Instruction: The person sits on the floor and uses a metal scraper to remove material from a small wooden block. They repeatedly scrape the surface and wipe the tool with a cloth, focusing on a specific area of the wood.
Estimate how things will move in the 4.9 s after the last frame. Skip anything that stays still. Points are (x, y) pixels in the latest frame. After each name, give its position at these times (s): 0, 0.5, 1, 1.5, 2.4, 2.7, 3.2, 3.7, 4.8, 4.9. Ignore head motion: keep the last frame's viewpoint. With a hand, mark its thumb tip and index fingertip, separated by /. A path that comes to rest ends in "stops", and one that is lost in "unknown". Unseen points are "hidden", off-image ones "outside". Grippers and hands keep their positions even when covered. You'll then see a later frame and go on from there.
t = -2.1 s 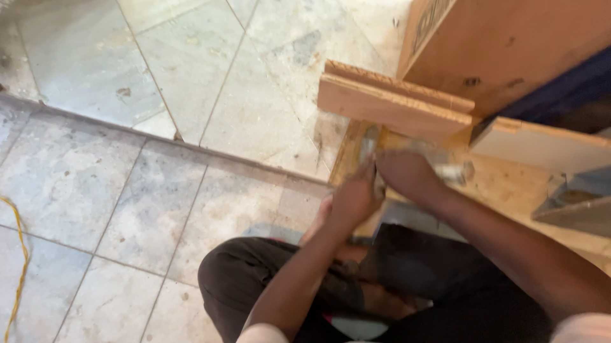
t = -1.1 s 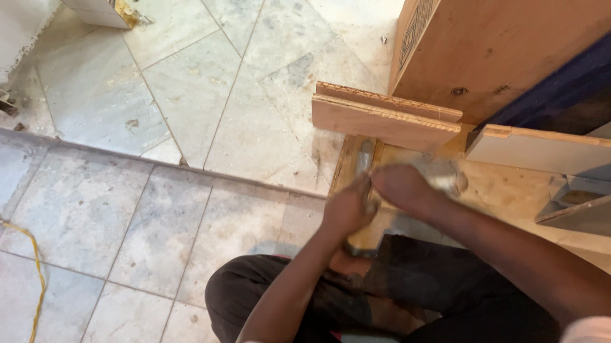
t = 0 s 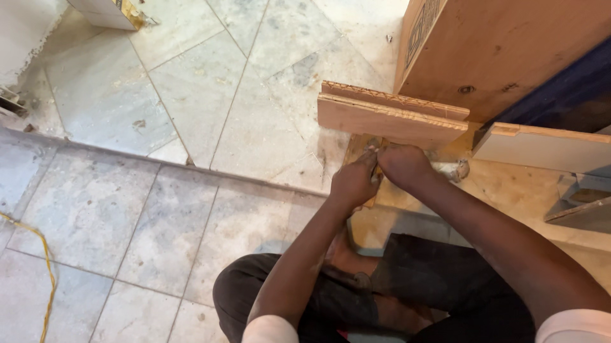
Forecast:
metal chisel with pale wrapped handle: (422, 162) (424, 181) (422, 185) (424, 169) (423, 163) (423, 182) (421, 171) (422, 161) (427, 183) (428, 209)
left hand: (379, 176)/(376, 151) (382, 201)/(376, 166) (380, 207)/(377, 173) (380, 190)/(378, 161) (379, 173)/(376, 149) (380, 205)/(373, 171) (383, 192)/(375, 161) (385, 173)/(378, 143) (386, 209)/(377, 177) (388, 235)/(380, 205)
right hand: (388, 164)/(391, 164) (388, 178)/(390, 178) (388, 185)/(390, 182) (390, 173)/(392, 174) (385, 158)/(388, 159) (385, 183)/(386, 184) (382, 171)/(386, 173) (385, 161)/(389, 164) (385, 189)/(390, 190) (383, 213)/(386, 213)

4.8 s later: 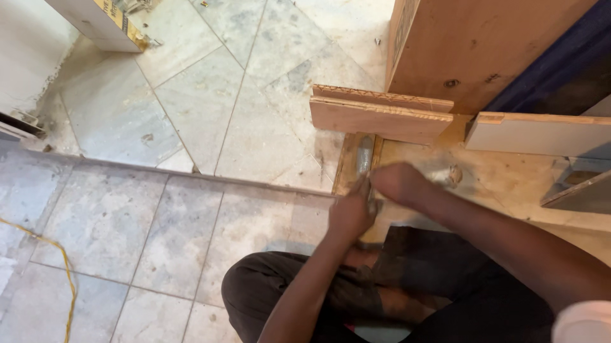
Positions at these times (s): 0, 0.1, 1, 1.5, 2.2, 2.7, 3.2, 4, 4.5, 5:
metal chisel with pale wrapped handle: (416, 177) (417, 201) (377, 260) (374, 258) (372, 260) (373, 256) (370, 248) (417, 173) (410, 173) (412, 179)
left hand: (378, 204)/(368, 174) (379, 228)/(368, 200) (370, 240)/(359, 229) (371, 238)/(362, 229) (367, 242)/(362, 228) (357, 240)/(361, 240) (352, 234)/(355, 225) (386, 225)/(363, 189) (381, 210)/(355, 175) (381, 215)/(356, 175)
right hand: (378, 186)/(383, 187) (375, 208)/(378, 209) (381, 234)/(363, 251) (386, 237)/(366, 248) (380, 241)/(366, 249) (376, 249)/(363, 252) (369, 252)/(361, 248) (376, 181)/(387, 176) (378, 178)/(380, 177) (379, 183)/(380, 178)

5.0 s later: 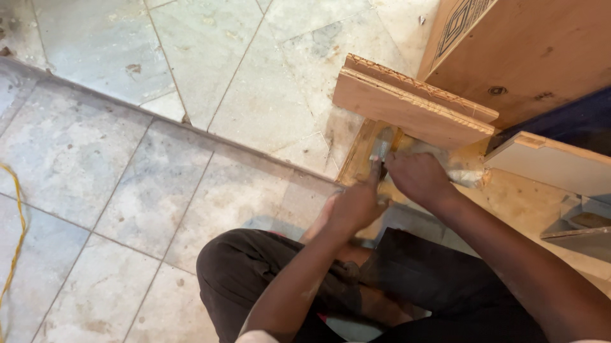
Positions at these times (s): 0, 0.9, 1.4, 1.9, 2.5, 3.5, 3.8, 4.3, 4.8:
metal chisel with pale wrapped handle: (432, 171) (438, 157) (439, 158) (438, 173) (438, 157) (438, 174) (440, 158) (437, 175) (438, 160)
left hand: (390, 201)/(372, 155) (386, 185)/(378, 144) (388, 185)/(381, 140) (384, 196)/(380, 152) (383, 179)/(383, 136) (373, 196)/(381, 156) (381, 179)/(388, 139) (367, 194)/(381, 156) (372, 183)/(383, 145)
right hand: (395, 167)/(397, 162) (397, 156)/(399, 154) (399, 156)/(402, 156) (397, 168)/(400, 168) (396, 150)/(398, 149) (393, 170)/(397, 168) (398, 154)/(399, 149) (394, 171)/(395, 168) (395, 156)/(400, 159)

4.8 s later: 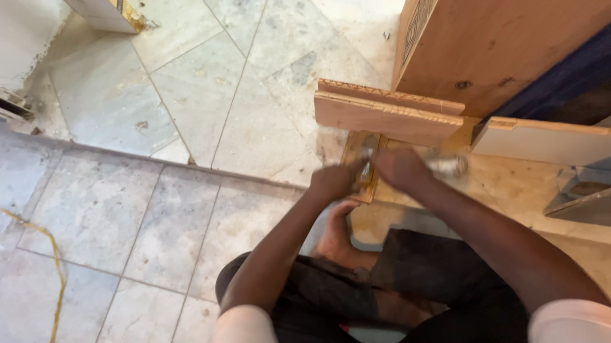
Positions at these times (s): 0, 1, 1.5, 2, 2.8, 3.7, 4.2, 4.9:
metal chisel with pale wrapped handle: (419, 161) (390, 238) (397, 239) (401, 241) (402, 238) (417, 179) (426, 166) (429, 174)
left hand: (361, 193)/(366, 155) (378, 218)/(372, 200) (385, 220)/(382, 209) (393, 219)/(387, 204) (381, 211)/(384, 217) (367, 174)/(360, 165) (387, 198)/(375, 160) (384, 199)/(378, 156)
right hand: (379, 164)/(384, 167) (397, 204)/(376, 221) (402, 203)/(377, 222) (410, 204)/(376, 212) (396, 215)/(371, 210) (392, 177)/(397, 172) (398, 170)/(398, 166) (400, 172)/(399, 163)

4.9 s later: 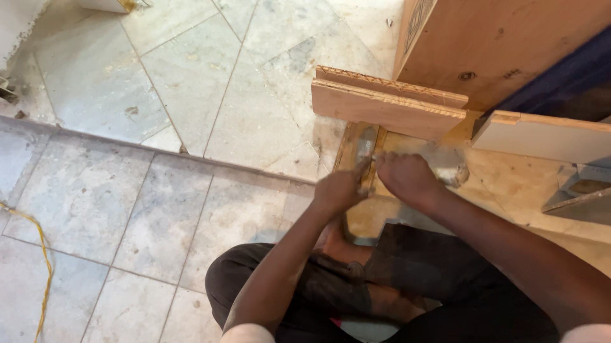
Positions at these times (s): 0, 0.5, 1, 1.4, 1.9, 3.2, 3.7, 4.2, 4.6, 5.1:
metal chisel with pale wrapped handle: (418, 169) (415, 162) (417, 173) (418, 172) (418, 158) (420, 168) (419, 172) (418, 159) (420, 155) (421, 148)
left hand: (372, 193)/(367, 150) (372, 187)/(369, 148) (371, 204)/(369, 158) (369, 201)/(370, 155) (373, 187)/(372, 147) (372, 203)/(368, 160) (369, 201)/(368, 158) (371, 190)/(370, 150) (362, 181)/(372, 144) (359, 169)/(373, 139)
right hand: (389, 167)/(388, 157) (391, 163)/(390, 155) (389, 174)/(390, 165) (388, 174)/(389, 164) (391, 160)/(392, 155) (391, 173)/(380, 152) (385, 173)/(383, 160) (385, 160)/(379, 145) (386, 155)/(382, 139) (385, 149)/(385, 139)

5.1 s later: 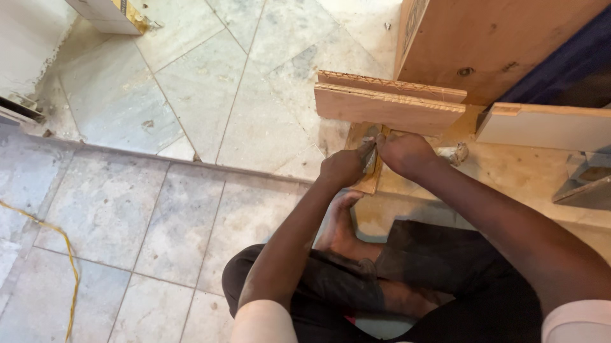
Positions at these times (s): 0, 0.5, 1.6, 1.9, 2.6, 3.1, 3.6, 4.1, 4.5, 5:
metal chisel with pale wrapped handle: (420, 148) (422, 150) (421, 149) (416, 167) (386, 256) (388, 262) (386, 266) (386, 267) (388, 267) (382, 249)
left hand: (360, 171)/(372, 142) (361, 168)/(377, 146) (360, 165)/(372, 142) (358, 196)/(366, 165) (371, 239)/(363, 222) (379, 248)/(369, 230) (364, 243)/(367, 238) (343, 235)/(369, 238) (362, 250)/(370, 228) (349, 220)/(349, 220)
right hand: (384, 151)/(384, 141) (386, 156)/(387, 148) (386, 153)/(385, 143) (378, 172)/(381, 168) (396, 228)/(362, 239) (398, 229)/(366, 243) (390, 241)/(371, 254) (392, 238)/(367, 251) (398, 236)/(370, 254) (374, 237)/(363, 221)

